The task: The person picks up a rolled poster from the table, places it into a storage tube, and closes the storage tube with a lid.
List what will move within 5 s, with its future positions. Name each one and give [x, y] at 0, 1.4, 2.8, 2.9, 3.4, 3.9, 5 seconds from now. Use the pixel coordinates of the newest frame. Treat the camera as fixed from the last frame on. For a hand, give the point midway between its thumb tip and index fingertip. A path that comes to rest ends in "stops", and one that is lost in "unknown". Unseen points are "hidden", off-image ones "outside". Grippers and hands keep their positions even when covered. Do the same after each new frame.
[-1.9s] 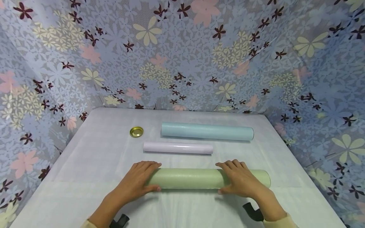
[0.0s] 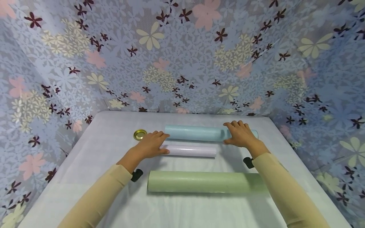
rolled white poster: [182, 151] [183, 151] [183, 151] [182, 150] [180, 150] [174, 148] [152, 142]
light blue storage tube: [211, 134] [211, 134] [214, 135] [214, 135] [218, 133] [225, 131] [245, 135]
left hand: [174, 144] [178, 152] [176, 151] [176, 150] [173, 149] [168, 147] [148, 143]
right hand: [227, 133] [225, 135] [227, 136] [228, 136] [232, 133] [240, 132] [261, 136]

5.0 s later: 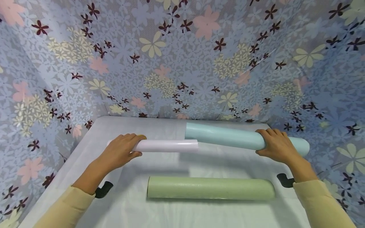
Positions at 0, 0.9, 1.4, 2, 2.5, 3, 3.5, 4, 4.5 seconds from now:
rolled white poster: [153, 146] [141, 143] [145, 141] [151, 142] [158, 142] [166, 142] [171, 142] [169, 143] [167, 144]
light blue storage tube: [244, 139] [252, 145] [253, 147] [251, 147] [249, 148] [245, 147] [241, 147] [236, 148] [233, 148]
left hand: [148, 147] [136, 145] [140, 143] [146, 143] [152, 143] [159, 142] [164, 143] [168, 143] [173, 144]
right hand: [260, 141] [268, 146] [268, 149] [266, 149] [264, 149] [260, 149] [256, 148] [252, 148] [248, 149]

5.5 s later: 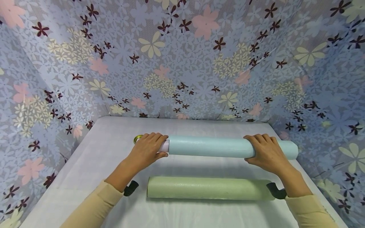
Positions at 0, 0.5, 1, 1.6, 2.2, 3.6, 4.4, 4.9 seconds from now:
light blue storage tube: [232, 148] [235, 148] [239, 149] [241, 150] hidden [236, 151] [238, 151] [241, 151]
left hand: [172, 146] [164, 144] [150, 145] [148, 146] [151, 147] [176, 148] [175, 146] [158, 136]
right hand: [249, 148] [251, 148] [254, 149] [256, 151] unknown

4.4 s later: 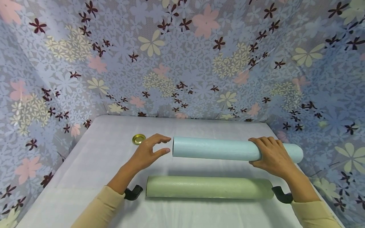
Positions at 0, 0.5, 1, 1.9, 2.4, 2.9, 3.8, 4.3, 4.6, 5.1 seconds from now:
light blue storage tube: [237, 150] [240, 151] [241, 152] [243, 151] [244, 151] [245, 151] [242, 151] stops
round gold lid: [139, 139] [139, 139] [139, 139] [142, 137] [142, 137] [142, 137] [142, 137] [143, 136] [146, 137] [153, 141]
left hand: [175, 145] [157, 136] [151, 132] [147, 137] [147, 137] [147, 138] [149, 137] [152, 136] [155, 137] [162, 140]

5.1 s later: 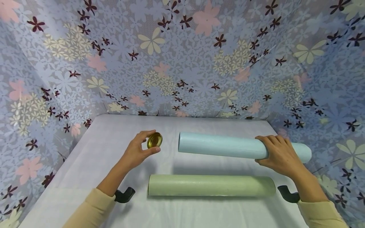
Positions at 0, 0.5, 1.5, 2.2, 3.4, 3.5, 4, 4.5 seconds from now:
light blue storage tube: [244, 148] [243, 149] [242, 148] [242, 149] [240, 147] [240, 147] [238, 144] [233, 142]
round gold lid: [155, 141] [160, 139] [174, 143] [176, 144] [175, 144] [175, 143] [173, 139] [168, 136]
left hand: [163, 139] [167, 137] [179, 141] [182, 142] [180, 142] [181, 141] [178, 138] [175, 134]
right hand: [260, 149] [260, 149] [260, 149] [259, 149] [256, 149] [256, 148] [255, 145] [251, 143]

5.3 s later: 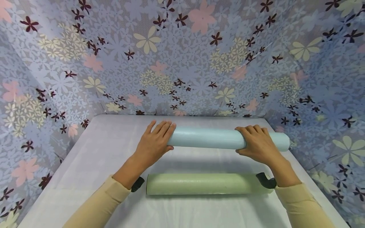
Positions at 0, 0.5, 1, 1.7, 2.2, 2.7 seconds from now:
light blue storage tube: [223, 139] [215, 139] [208, 143] [205, 150] [204, 153] [203, 153]
left hand: [179, 137] [176, 138] [173, 143] [171, 150] stops
right hand: [240, 140] [231, 140] [223, 144] [220, 151] [219, 154] [219, 154]

